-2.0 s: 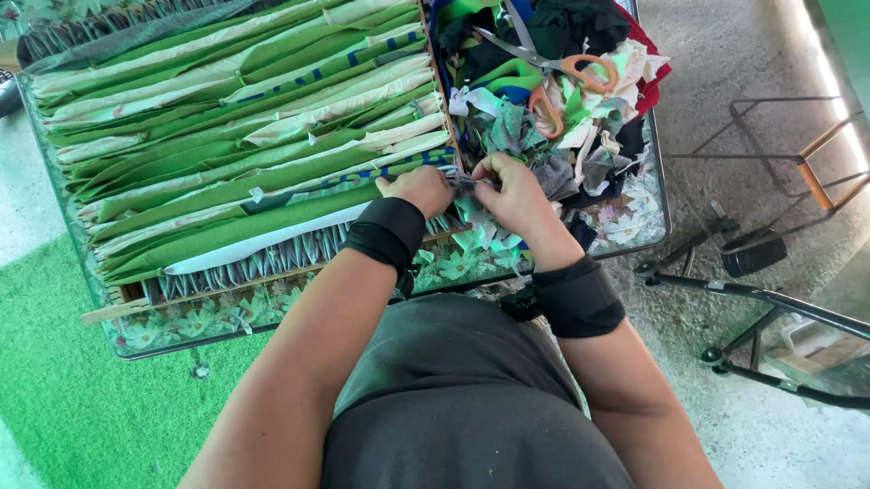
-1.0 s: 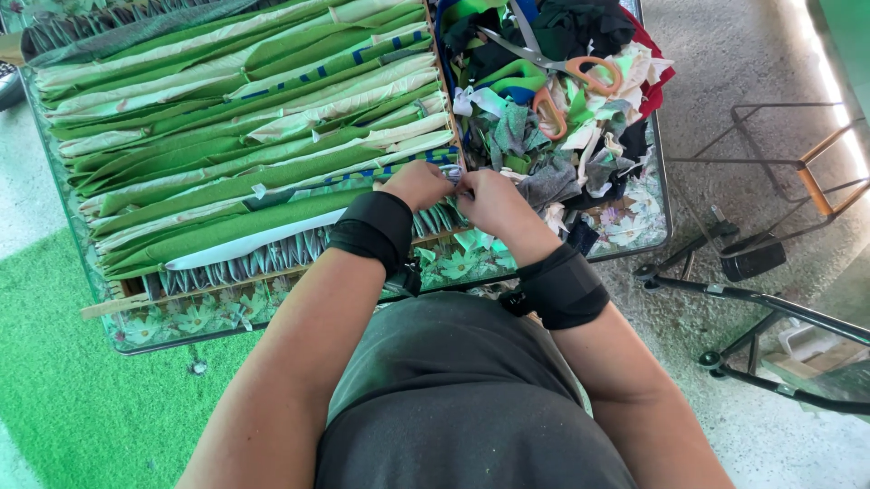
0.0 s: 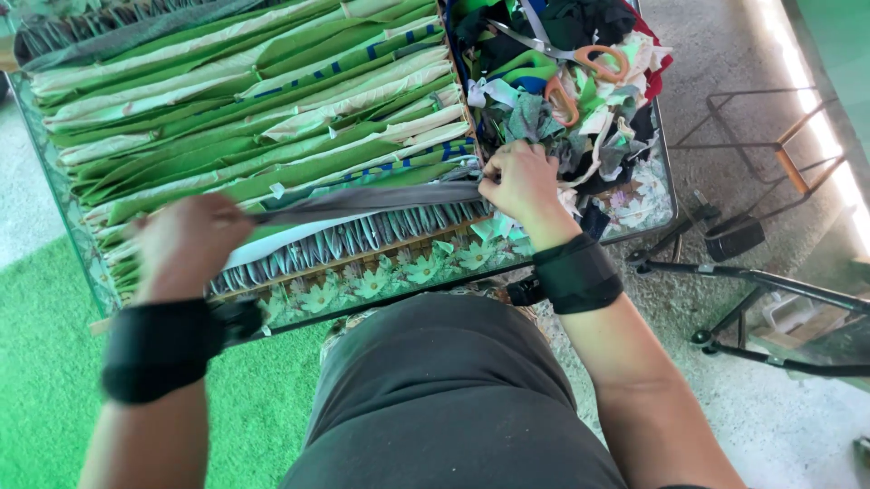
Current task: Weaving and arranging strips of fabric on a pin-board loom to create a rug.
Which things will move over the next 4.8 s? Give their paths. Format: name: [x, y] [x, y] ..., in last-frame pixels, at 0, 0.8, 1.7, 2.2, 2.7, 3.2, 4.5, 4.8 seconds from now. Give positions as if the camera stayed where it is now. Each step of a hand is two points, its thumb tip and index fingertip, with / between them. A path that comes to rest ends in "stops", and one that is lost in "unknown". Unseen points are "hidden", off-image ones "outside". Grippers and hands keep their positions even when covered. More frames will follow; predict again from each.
long grey fabric strip: [364, 201] [270, 225] [291, 229] [304, 227] [260, 250] [317, 238] stops
left hand: [253, 232]/[240, 223] [56, 292]/[51, 295] [93, 298]/[82, 296] [117, 299]/[93, 281] [433, 172]/[444, 166] [480, 203]/[490, 200] [485, 209]/[488, 203] [483, 210]/[483, 205]
right hand: [486, 187]/[490, 180] [486, 181]/[470, 171] [505, 179]/[505, 160] [512, 185]/[516, 174] [507, 200]/[509, 195] [504, 219]/[506, 216] [499, 216]/[495, 210] [501, 213]/[496, 213]

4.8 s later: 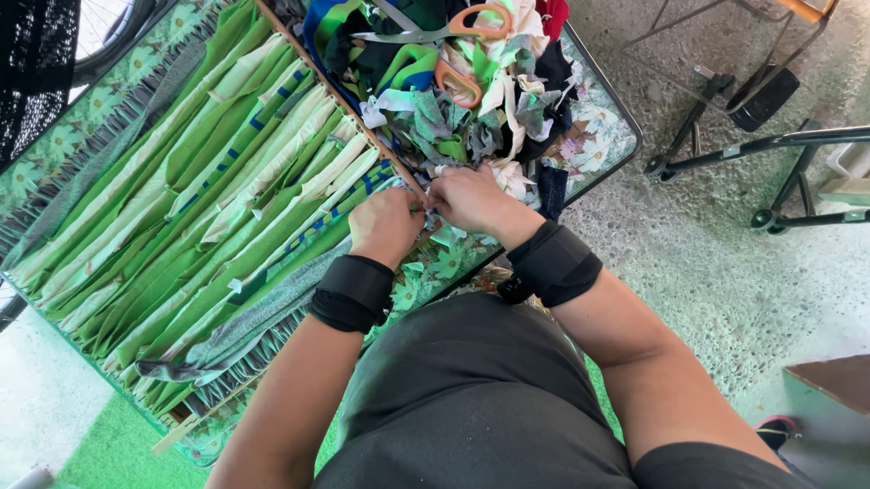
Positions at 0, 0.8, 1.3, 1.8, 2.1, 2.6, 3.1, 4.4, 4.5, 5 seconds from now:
long grey fabric strip: [272, 307] [268, 306] [263, 312] [253, 320] [260, 314] stops
left hand: [418, 214]/[419, 207] [411, 199]/[416, 194] [420, 204]/[412, 206] [398, 208]/[391, 193] [411, 222]/[400, 191] [407, 214]/[400, 189] [407, 213]/[397, 188] [405, 211]/[390, 185] [404, 213]/[389, 186] [401, 212]/[403, 195]
right hand: [440, 208]/[437, 208] [443, 202]/[445, 199] [434, 212]/[431, 199] [441, 211]/[439, 207] [434, 214]/[441, 204] [442, 218]/[440, 209] [445, 222]/[442, 211] [432, 201]/[438, 193] stops

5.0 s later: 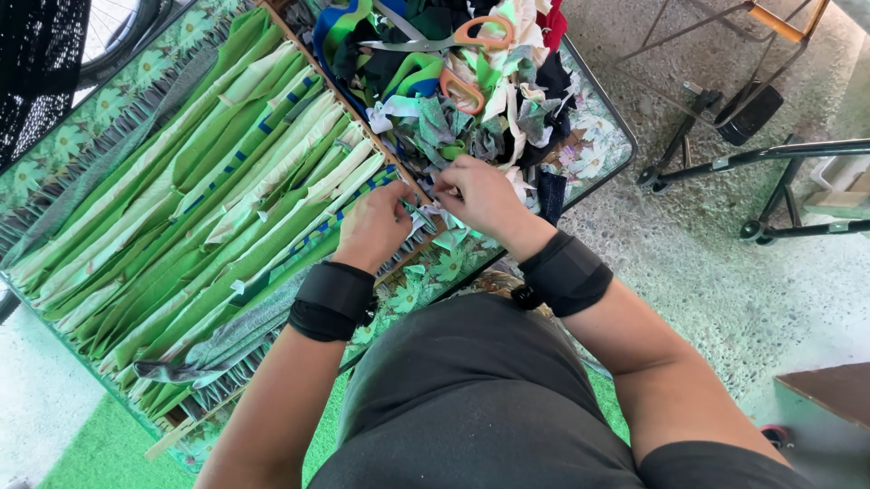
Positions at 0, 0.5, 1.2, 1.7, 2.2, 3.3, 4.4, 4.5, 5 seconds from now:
long grey fabric strip: [262, 310] [266, 308] [270, 306] [271, 307] [271, 307] [272, 314] [330, 270] [317, 284] [284, 296]
left hand: [405, 217]/[408, 200] [414, 230]/[427, 218] [429, 235]/[431, 214] [427, 234]/[432, 211] [411, 226]/[417, 210] [420, 234]/[433, 230] [340, 281]/[329, 257] [332, 305]/[319, 274] [283, 306]/[275, 299]
right hand: [442, 202]/[443, 193] [429, 206]/[437, 201] [441, 203]/[446, 203] [441, 201]/[446, 203] [442, 209]/[447, 207] [452, 237]/[457, 232] [420, 226]/[411, 214] [413, 228]/[405, 220] [421, 184]/[411, 171]

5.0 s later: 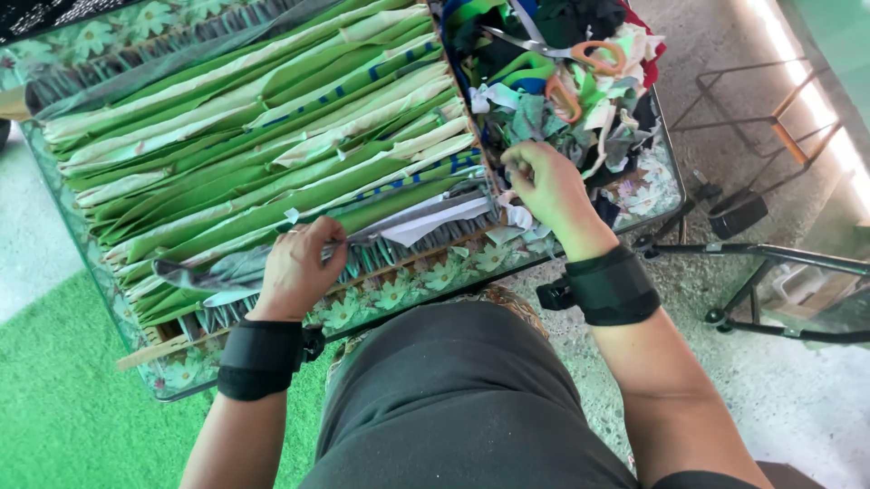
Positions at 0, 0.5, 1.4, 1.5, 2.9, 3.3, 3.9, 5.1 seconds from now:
long grey fabric strip: [347, 239] [330, 247] [265, 255] [267, 255] [710, 120] [582, 148] [523, 173] [580, 169]
left hand: [342, 248]/[337, 238] [247, 294]/[237, 270] [223, 288]/[210, 276] [207, 289]/[202, 281] [490, 187]/[491, 189] [486, 168]/[478, 174] [480, 181]/[475, 183] [490, 191]/[485, 192]
right hand: [512, 174]/[507, 159] [493, 202]/[489, 190] [295, 284]/[286, 263] [300, 278]/[288, 256] unknown

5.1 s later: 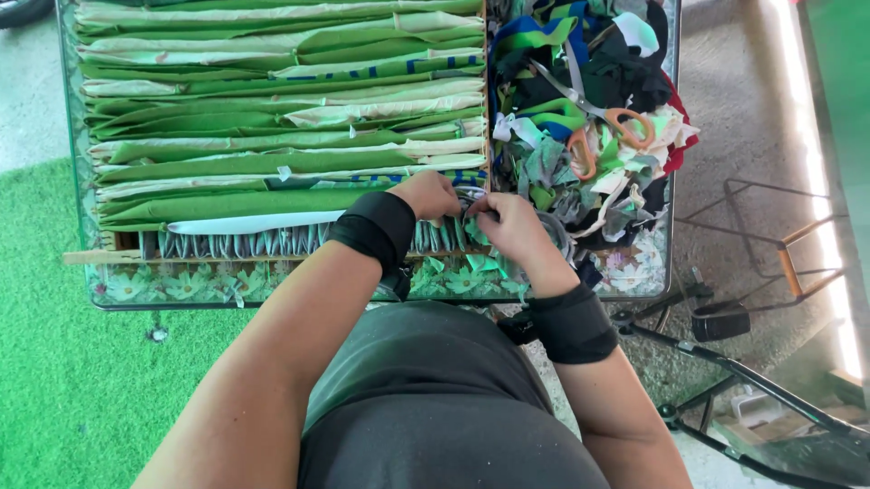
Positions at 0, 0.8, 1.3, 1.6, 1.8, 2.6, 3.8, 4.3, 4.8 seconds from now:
long grey fabric strip: [544, 224] [550, 223] [369, 198] [259, 195] [261, 201] [208, 163] [485, 206] [535, 207] [536, 203]
left hand: [457, 213]/[452, 213] [451, 208]/[445, 183] [294, 175]/[284, 182] unknown
right hand: [477, 220]/[478, 209] [463, 213]/[472, 202] [460, 195]/[464, 191] [467, 198]/[472, 191] [467, 198]/[469, 189] [381, 162]/[390, 115] [509, 182]/[510, 176] [451, 195]/[451, 187] [455, 187]/[462, 186]

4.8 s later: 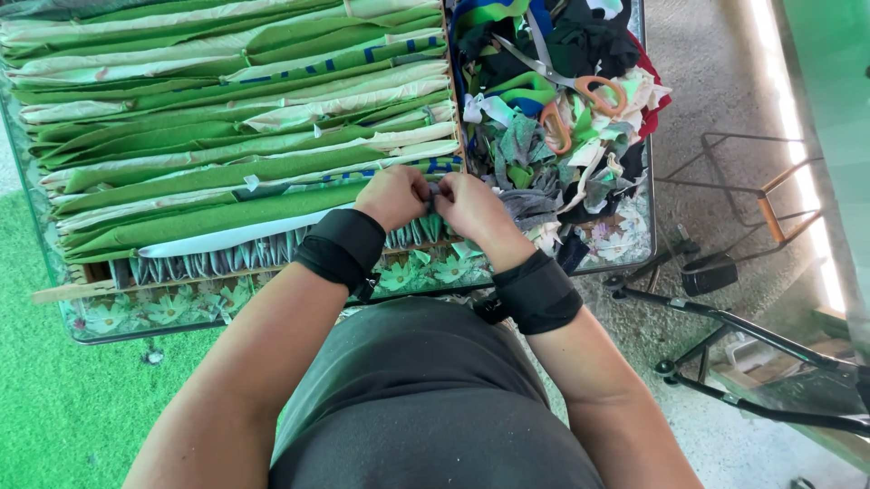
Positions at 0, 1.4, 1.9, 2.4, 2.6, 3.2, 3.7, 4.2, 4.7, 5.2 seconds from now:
long grey fabric strip: [519, 206] [226, 227] [189, 224] [97, 216] [341, 169] [581, 220] [516, 218] [502, 213] [493, 216] [493, 215]
right hand: [437, 199]/[444, 196] [447, 219]/[445, 193] [409, 232]/[403, 195] [267, 220]/[255, 121] [345, 172]/[315, 118] [657, 188]/[703, 148] [449, 203]/[449, 186] [417, 219]/[412, 214] [419, 219]/[420, 215] [422, 227]/[422, 218]

